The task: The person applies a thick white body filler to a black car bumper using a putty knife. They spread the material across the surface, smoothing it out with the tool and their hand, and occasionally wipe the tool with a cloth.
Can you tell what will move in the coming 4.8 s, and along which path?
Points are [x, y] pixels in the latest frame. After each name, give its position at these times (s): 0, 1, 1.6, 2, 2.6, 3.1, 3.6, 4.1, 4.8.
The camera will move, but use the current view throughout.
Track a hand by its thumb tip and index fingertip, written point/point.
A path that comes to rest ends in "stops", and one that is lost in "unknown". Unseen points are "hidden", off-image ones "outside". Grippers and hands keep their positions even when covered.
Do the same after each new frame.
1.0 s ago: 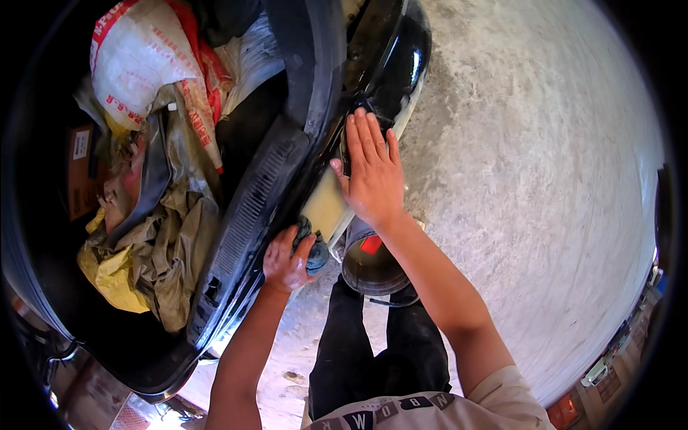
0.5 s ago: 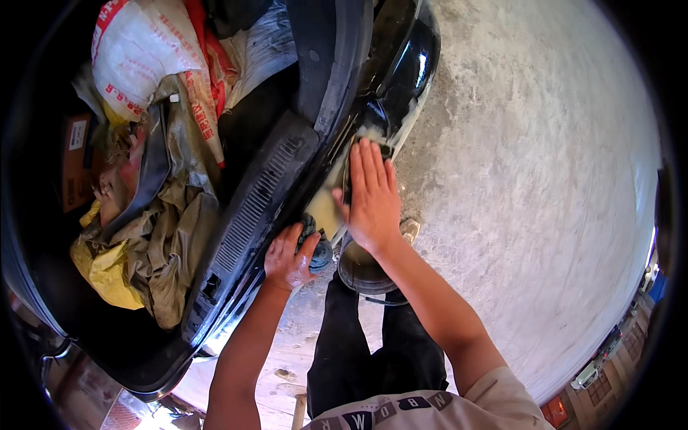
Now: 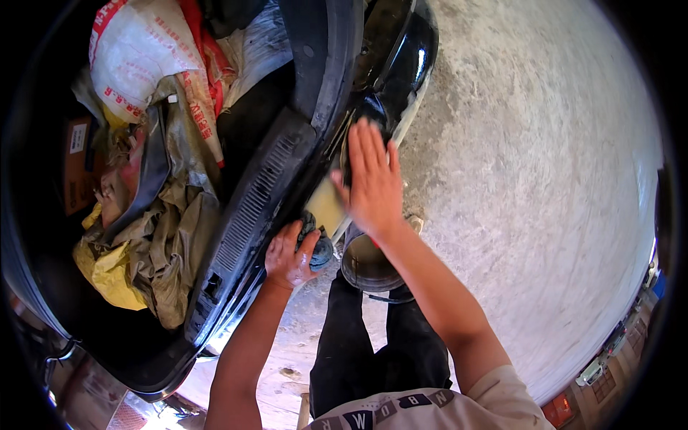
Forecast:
black sanding block: [361, 154] [357, 179] [363, 149] [361, 160] [365, 141] [357, 160] [348, 208] [364, 168] [357, 200]
right hand: [332, 175]/[354, 129] [326, 183]/[348, 136] [334, 175]/[359, 128] [333, 175]/[357, 129] [333, 176]/[356, 131] [328, 180]/[353, 135] [320, 212]/[336, 163] [337, 195]/[352, 150] [326, 198]/[360, 155]

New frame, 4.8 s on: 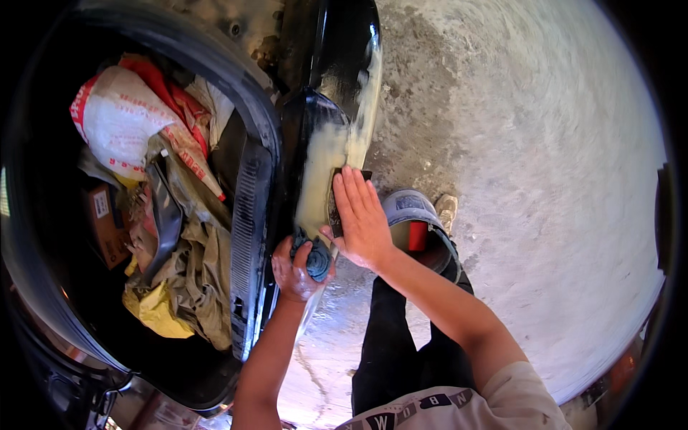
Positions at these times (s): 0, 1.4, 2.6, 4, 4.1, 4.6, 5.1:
blue-grey cloth: [313, 256] [306, 258] [302, 257] [316, 138] [323, 106] [315, 207] [289, 323]
black sanding block: [348, 201] [351, 121] [350, 156] [440, 144] [444, 146] [435, 192] [422, 228]
left hand: [329, 257]/[307, 242] [321, 261]/[301, 245] [317, 260]/[297, 244] [324, 137]/[312, 117] [329, 111]/[318, 91] [320, 205]/[309, 192] [292, 315]/[280, 313]
right hand: [317, 207]/[337, 154] [312, 171]/[346, 115] [319, 183]/[344, 127] [428, 156]/[437, 132] [437, 152]/[443, 130] [432, 190]/[433, 173] [417, 231]/[421, 217]

